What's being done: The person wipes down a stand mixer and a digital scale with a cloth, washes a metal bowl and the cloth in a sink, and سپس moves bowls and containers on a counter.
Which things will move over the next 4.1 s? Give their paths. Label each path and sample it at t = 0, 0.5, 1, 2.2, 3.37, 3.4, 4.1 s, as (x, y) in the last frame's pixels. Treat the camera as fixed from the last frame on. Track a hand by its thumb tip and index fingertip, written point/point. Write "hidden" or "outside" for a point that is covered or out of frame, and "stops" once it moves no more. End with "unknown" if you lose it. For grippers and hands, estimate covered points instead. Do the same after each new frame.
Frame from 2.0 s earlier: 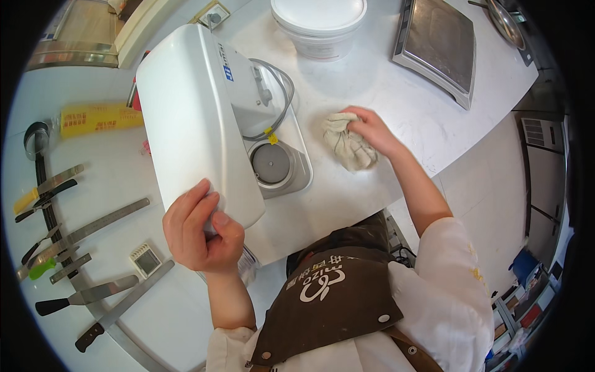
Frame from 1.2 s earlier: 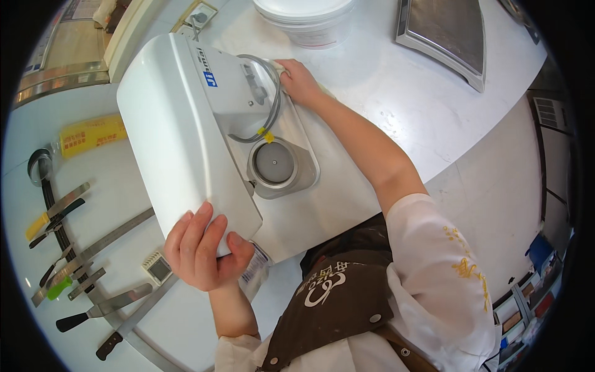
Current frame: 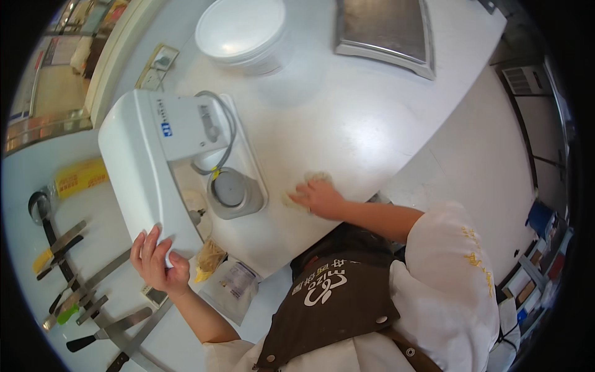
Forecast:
beige cleaning cloth: (307, 193) (343, 103) (386, 95) (356, 120) (370, 166) (385, 146) (325, 204)
right hand: (308, 203)/(292, 195) (341, 113)/(334, 91) (387, 103)/(386, 83) (365, 130)/(349, 116) (375, 185)/(362, 173) (390, 165)/(379, 149) (335, 212)/(317, 209)

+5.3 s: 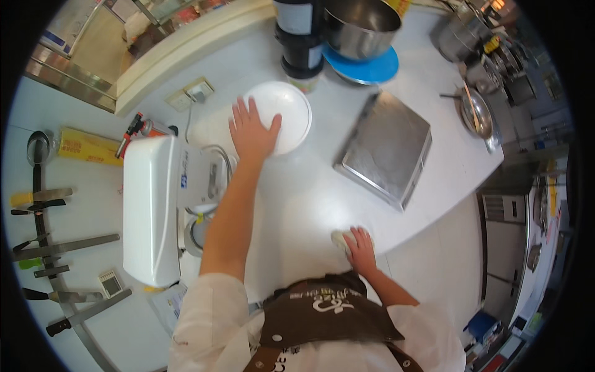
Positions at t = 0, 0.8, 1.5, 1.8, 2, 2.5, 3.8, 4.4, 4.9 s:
beige cleaning cloth: (346, 243) (346, 244) (310, 175) (297, 106) (250, 152) (261, 168) (245, 254) (233, 293) (208, 206)
white stand mixer: (170, 205) (170, 205) (170, 205) (170, 205) (170, 205) (172, 207) (206, 160) stops
white lidded plastic tub: (277, 118) (268, 111) (237, 73) (242, 76) stops
left hand: (280, 116)/(251, 96) (298, 110)/(281, 84) (258, 91)/(251, 62) (255, 100)/(240, 83) (270, 217)/(271, 208) (147, 293)/(131, 271) (241, 302)/(242, 298) (244, 321)/(246, 317) (246, 324)/(248, 320)
right hand: (351, 252)/(345, 236) (354, 255)/(347, 237) (312, 190)/(306, 169) (293, 118)/(292, 100) (255, 163)/(245, 152) (266, 175)/(254, 169) (254, 261)/(234, 258) (239, 297)/(232, 295) (205, 214)/(198, 202)

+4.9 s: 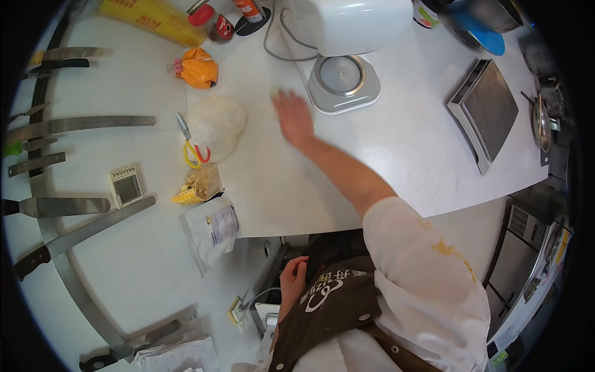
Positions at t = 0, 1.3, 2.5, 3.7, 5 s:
beige cleaning cloth: (288, 104) (298, 202) (505, 161) (467, 124) (484, 175)
steel digital scale: (484, 112) (484, 112) (480, 110) (423, 72) (429, 72)
left hand: (303, 263)/(306, 258) (324, 247)/(325, 243) (453, 149)/(452, 138) (349, 94)/(356, 93) (406, 202)/(404, 200)
right hand: (282, 114)/(276, 97) (298, 211)/(285, 207) (506, 169)/(509, 156) (468, 134)/(462, 122) (478, 174)/(481, 163)

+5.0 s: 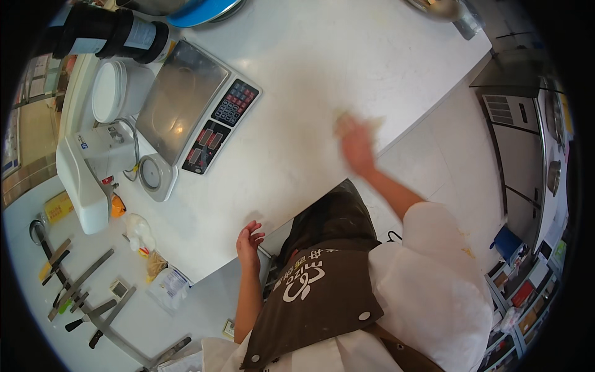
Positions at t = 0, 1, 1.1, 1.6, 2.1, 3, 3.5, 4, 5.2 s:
beige cleaning cloth: (355, 130) (274, 196) (252, 210) (353, 82) (357, 130) (371, 165) (374, 105) (421, 54) (337, 30)
shallow steel bowl with orange spatula: (435, 7) (435, 7) (435, 7) (435, 7) (435, 7) (435, 7) (435, 7) (435, 7) (369, 110)
left hand: (245, 229)/(254, 222) (249, 236)/(257, 228) (248, 234)/(256, 226) (252, 243)/(258, 236) (247, 236)/(253, 229) (277, 214)/(285, 206) (335, 148)/(338, 143) (398, 97)/(397, 96) (399, 181)/(378, 176)
right hand: (344, 136)/(341, 119) (267, 217)/(254, 205) (253, 232)/(238, 226) (345, 93)/(347, 78) (362, 145)/(353, 129) (377, 182)/(372, 175) (383, 119)/(371, 110) (423, 72)/(420, 55) (350, 45)/(333, 32)

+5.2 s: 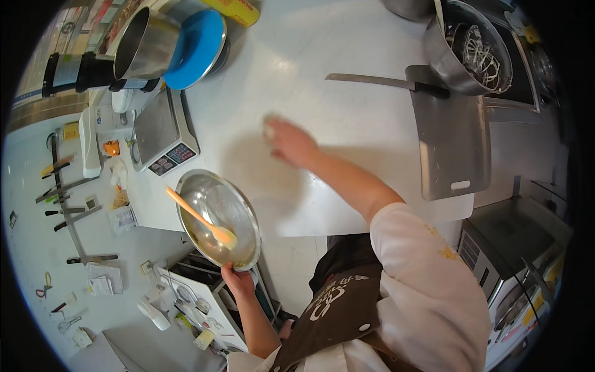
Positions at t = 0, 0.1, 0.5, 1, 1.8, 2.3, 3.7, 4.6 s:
beige cleaning cloth: (273, 130) (275, 185) (354, 90) (324, 206) (384, 153) (388, 149) (394, 157) (388, 156)
shallow steel bowl with orange spatula: (218, 219) (218, 224) (227, 216) (270, 156) (349, 76) stops
deep steel mixer bowl: (147, 45) (147, 45) (147, 45) (147, 45) (147, 45) (151, 47) (123, 190) (123, 190)
steel bowl with round blue lid: (197, 50) (197, 50) (197, 50) (197, 50) (197, 50) (197, 50) (197, 50) (199, 150)
left hand: (229, 263)/(226, 250) (232, 263)/(230, 251) (240, 257)/(237, 249) (270, 200)/(269, 196) (156, 90)/(169, 87) (142, 71)/(149, 73) (170, 142)/(177, 136) (198, 193)/(200, 170)
right hand: (273, 150)/(269, 130) (275, 194)/(268, 180) (353, 103)/(352, 88) (337, 217)/(324, 214) (391, 170)/(380, 158) (393, 164)/(386, 148) (383, 168)/(392, 148) (378, 176)/(385, 148)

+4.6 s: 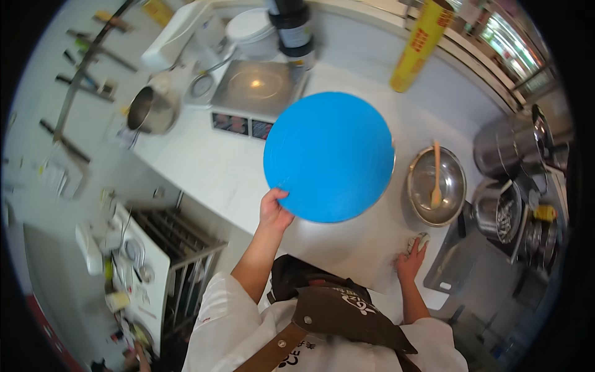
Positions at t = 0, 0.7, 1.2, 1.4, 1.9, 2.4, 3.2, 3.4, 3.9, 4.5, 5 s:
beige cleaning cloth: (417, 245) (356, 201) (288, 77) (270, 95) (237, 102) (218, 107) (309, 76) (312, 87) (302, 133) (230, 89) (203, 119)
steel digital scale: (258, 96) (258, 96) (258, 96) (255, 97) (259, 98) (258, 98) (264, 100) (265, 100) (277, 101) (292, 99) (292, 99)
steel bowl with round blue lid: (329, 156) (175, 155) (165, 141) stops
left hand: (287, 187)/(295, 167) (175, 184)/(177, 175) (212, 166)/(214, 157) (220, 141)/(213, 130) (216, 144)/(212, 131) (218, 145)/(212, 130) (226, 143)/(221, 127) (227, 145)/(224, 130) (234, 117)/(241, 115) (214, 202)/(220, 197) (218, 220)/(222, 215)
right hand: (403, 254)/(419, 238) (360, 208)/(365, 195) (292, 78)/(294, 66) (269, 98)/(267, 87) (242, 106)/(234, 96) (217, 110)/(208, 109) (308, 86)/(308, 73) (315, 93)/(317, 81) (306, 137)/(304, 124) (232, 96)/(232, 83) (206, 125)/(199, 121)

